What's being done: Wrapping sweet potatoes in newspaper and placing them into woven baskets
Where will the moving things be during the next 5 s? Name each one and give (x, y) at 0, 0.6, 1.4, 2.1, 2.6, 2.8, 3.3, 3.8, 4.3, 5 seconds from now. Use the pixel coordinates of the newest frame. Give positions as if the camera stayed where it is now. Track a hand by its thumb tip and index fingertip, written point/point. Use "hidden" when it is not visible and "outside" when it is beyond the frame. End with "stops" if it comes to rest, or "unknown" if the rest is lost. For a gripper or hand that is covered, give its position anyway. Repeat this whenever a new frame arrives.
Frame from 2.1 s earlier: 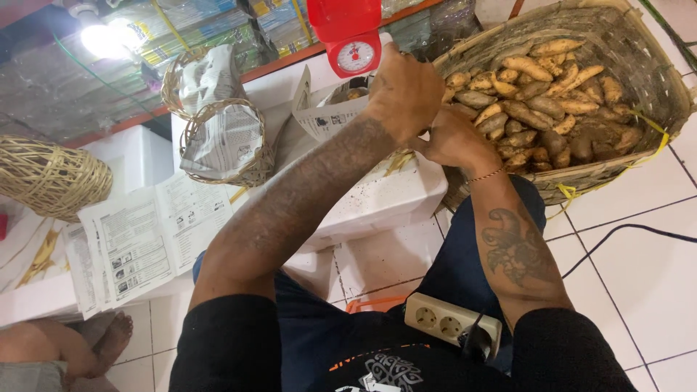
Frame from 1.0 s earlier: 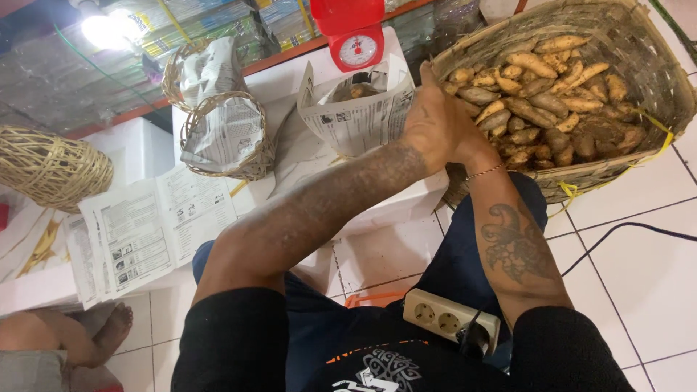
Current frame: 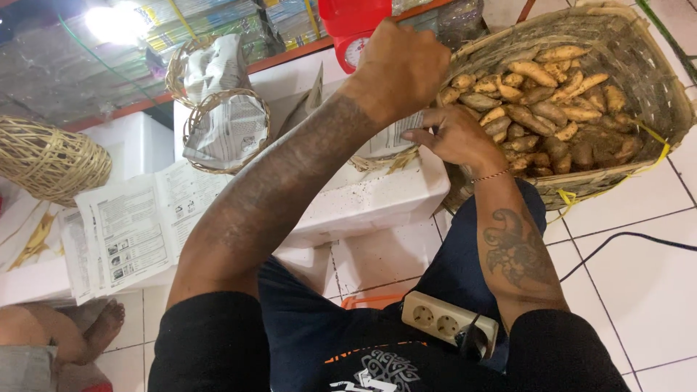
small woven basket of sweet potatoes: (383, 147) (377, 136) (378, 134) (365, 134) (367, 131) stops
newspaper wrapping sheet: (387, 136) (386, 116) (374, 101) (358, 113) (369, 112) (364, 109) (362, 98) (361, 96) (362, 100) (364, 108)
left hand: (424, 66)/(418, 81) (367, 145)/(328, 94) (383, 149)/(347, 90) (370, 146)/(327, 120) (357, 147)/(332, 124) (348, 136)/(334, 139) (345, 131)/(333, 140) (336, 120)/(324, 106) (335, 121)/(317, 99) (331, 142)/(341, 104)
right hand: (404, 132)/(411, 138) (420, 136)/(414, 131) (388, 112)/(388, 122) (391, 131)/(387, 108) (403, 116)/(399, 109) (406, 114)/(405, 111) (410, 114)/(416, 114) (401, 109)/(412, 117) (398, 114)/(417, 120) (400, 114)/(414, 102)

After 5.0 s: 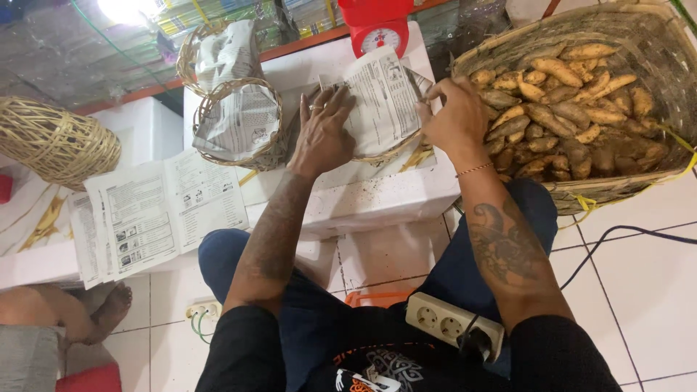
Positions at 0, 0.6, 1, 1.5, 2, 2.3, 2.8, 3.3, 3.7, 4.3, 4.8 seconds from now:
small woven basket of sweet potatoes: (379, 124) (374, 124) (374, 126) (373, 124) (372, 124) (371, 135) (373, 141) (366, 142) (365, 141) (364, 138) (376, 131)
newspaper wrapping sheet: (379, 103) (375, 105) (372, 111) (370, 109) (367, 107) (367, 119) (369, 123) (363, 122) (361, 123) (361, 127) (374, 127)
left hand: (343, 138)/(354, 98) (348, 131)/(342, 101) (356, 151)/(334, 104) (355, 156)/(330, 96) (339, 127)/(326, 104) (324, 136)/(324, 118) (333, 121)/(322, 118) (321, 109)/(309, 91) (307, 108)/(308, 101) (329, 119)/(324, 95) (333, 111)/(330, 98)
right hand: (415, 110)/(431, 98) (403, 117)/(405, 107) (402, 132)/(410, 101) (407, 105)/(417, 73) (407, 78)/(402, 74) (391, 87)/(391, 88) (397, 88)/(405, 96) (395, 85)/(402, 72) (397, 95)/(400, 90) (400, 111)/(393, 94) (400, 95)/(401, 92)

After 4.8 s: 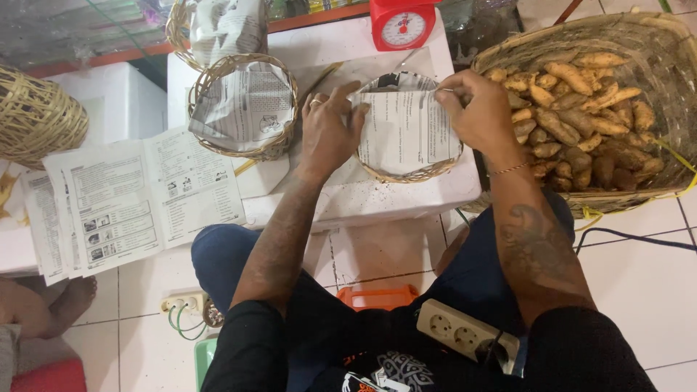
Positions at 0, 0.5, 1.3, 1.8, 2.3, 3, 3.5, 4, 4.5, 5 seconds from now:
small woven basket of sweet potatoes: (407, 133) (405, 131) (403, 133) (408, 134) (403, 136) (390, 127) (379, 124) stops
newspaper wrapping sheet: (406, 127) (402, 131) (401, 132) (408, 134) (405, 132) (393, 134) (384, 134) (385, 149) (399, 163) (389, 151)
left hand: (364, 106)/(360, 91) (367, 115)/(362, 111) (372, 122)/(362, 115) (378, 131)/(366, 109) (397, 171)/(393, 174) (342, 156)/(347, 160) (344, 151)/(331, 139) (345, 155)/(329, 143) (313, 201)/(333, 174) (313, 168)/(316, 161)
right hand: (437, 94)/(438, 91) (431, 106)/(441, 100) (434, 115)/(440, 111) (448, 104)/(449, 86) (464, 127)/(464, 129) (436, 134)/(449, 80) (426, 104)/(429, 89) (438, 154)/(438, 136) (467, 126)/(451, 104) (466, 125)/(466, 111)

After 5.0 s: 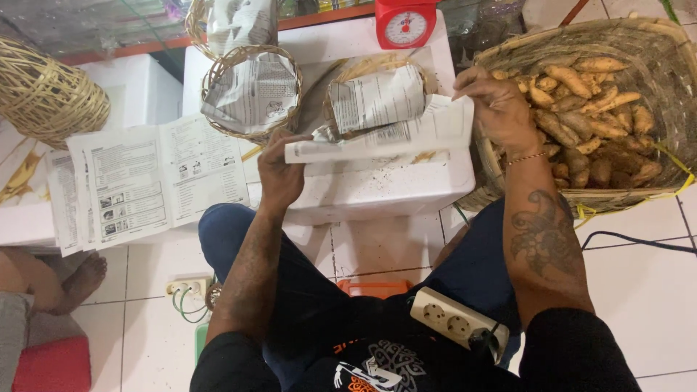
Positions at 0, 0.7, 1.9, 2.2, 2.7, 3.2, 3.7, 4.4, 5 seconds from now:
newspaper wrapping sheet: (381, 133) (393, 107) (353, 115) (345, 113) (341, 118) (344, 109) (367, 124) stops
left hand: (310, 146)/(313, 139) (313, 110)/(320, 110) (312, 106)/(326, 112) (284, 92)/(298, 81) (348, 133)/(299, 100) (352, 134)/(309, 103) (357, 127)/(340, 92) (348, 121)/(356, 126) (352, 125)/(355, 120)
right hand: (455, 112)/(454, 98) (454, 108)/(458, 88) (371, 111)/(375, 92) (359, 94)/(382, 102) (345, 108)/(363, 105) (345, 97)/(338, 77) (337, 109)/(340, 104) (342, 110)/(325, 79) (353, 95)/(327, 66)

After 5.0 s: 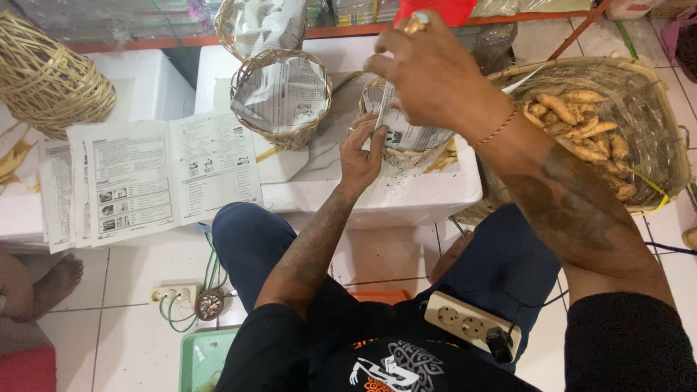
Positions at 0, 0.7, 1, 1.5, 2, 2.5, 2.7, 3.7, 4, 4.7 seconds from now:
small woven basket of sweet potatoes: (408, 122) (405, 134) (404, 121) (409, 132) (414, 116) (433, 110) (428, 117) (426, 123) (434, 128) (424, 123)
newspaper wrapping sheet: (405, 126) (405, 140) (409, 114) (406, 140) (415, 117) (421, 109) (426, 107) (430, 128) (439, 132) (428, 123)
left hand: (383, 129)/(385, 125) (381, 130)/(381, 140) (377, 126)/(378, 123) (378, 131)/(383, 126) (372, 134)/(374, 125) (397, 128)/(362, 96) (469, 107)/(435, 54) (502, 69)/(484, 87) (512, 87)/(500, 64) (474, 74)/(493, 85)
right hand: (393, 99)/(371, 71) (361, 113)/(378, 108) (431, 50)/(436, 32) (374, 101)/(383, 105) (518, 30)/outside (457, 116)/(463, 88) (453, 113)/(462, 85) (453, 115)/(456, 82) (462, 111)/(457, 96) (454, 114)/(446, 91)

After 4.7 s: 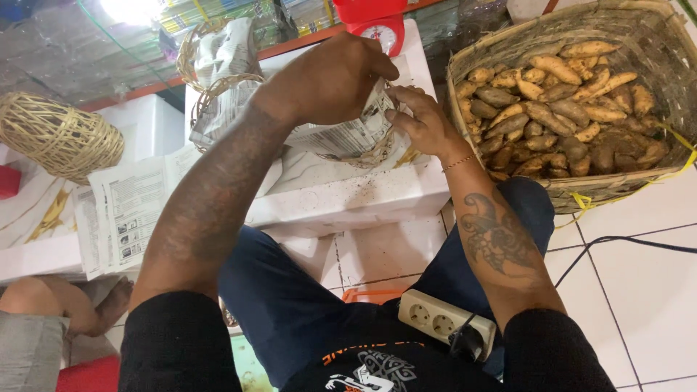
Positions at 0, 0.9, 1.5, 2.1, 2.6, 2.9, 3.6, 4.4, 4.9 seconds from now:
small woven basket of sweet potatoes: (357, 128) (354, 127) (353, 126) (343, 115) (357, 128) (352, 121) (351, 121) (354, 121) (358, 121)
newspaper wrapping sheet: (351, 131) (344, 123) (349, 125) (329, 110) (353, 128) (345, 108) (349, 117) (349, 103) (351, 110)
left hand: (360, 80)/(387, 85) (364, 63)/(377, 70) (363, 71)/(359, 76) (412, 116)/(390, 102) (381, 72)/(355, 73) (330, 61)/(314, 80) (325, 147)/(308, 133) (315, 124)/(286, 103) (318, 125)/(302, 107)
right hand: (389, 113)/(382, 90) (385, 111)/(381, 93) (386, 112)/(388, 100) (400, 115)/(394, 106) (385, 111)/(384, 113) (392, 110)/(395, 111) (399, 115)/(402, 115) (404, 102)/(409, 108) (400, 102)/(414, 114)

